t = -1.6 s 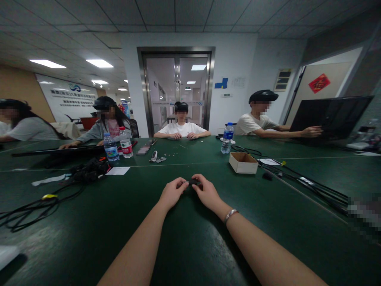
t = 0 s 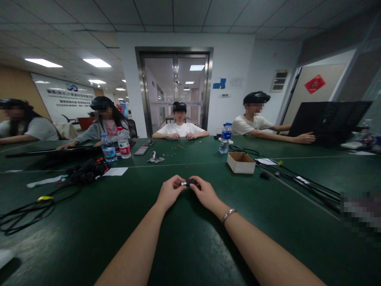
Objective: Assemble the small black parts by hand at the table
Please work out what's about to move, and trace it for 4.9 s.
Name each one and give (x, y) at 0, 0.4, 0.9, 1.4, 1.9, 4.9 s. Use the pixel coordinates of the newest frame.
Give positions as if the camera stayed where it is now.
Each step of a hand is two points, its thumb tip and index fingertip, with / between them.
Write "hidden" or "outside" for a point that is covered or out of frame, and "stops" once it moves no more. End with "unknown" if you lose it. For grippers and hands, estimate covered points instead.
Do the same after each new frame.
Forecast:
left hand: (185, 187)/(185, 184) (187, 185)/(184, 177) (184, 184)/(185, 182) (183, 179)/(184, 185) (184, 180)/(184, 182) unknown

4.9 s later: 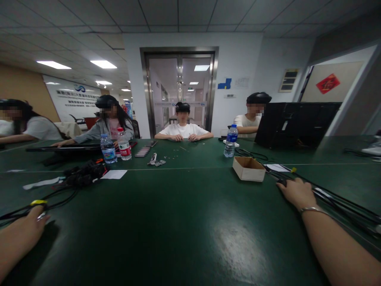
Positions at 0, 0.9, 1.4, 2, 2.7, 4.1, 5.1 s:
small black plastic housing: hidden (182, 206) (192, 201) (194, 198) (207, 189) (194, 200) (194, 198)
stubby screwdriver with silver shaft: hidden hidden hidden hidden (177, 194) (184, 198) (185, 196)

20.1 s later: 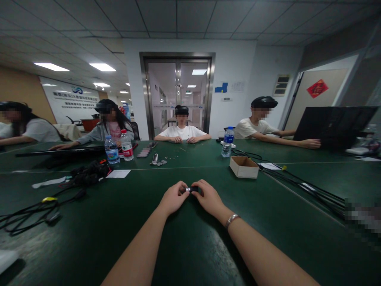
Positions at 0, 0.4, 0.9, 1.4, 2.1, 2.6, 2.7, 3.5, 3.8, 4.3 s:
left hand: (189, 192)/(188, 189) (189, 188)/(188, 191) (188, 186)/(187, 196) (189, 190)/(189, 188) (187, 185)/(186, 196) (187, 185)/(187, 191) (189, 189)/(188, 188) (188, 184)/(186, 195) (189, 191)/(189, 186) (188, 186)/(187, 193)

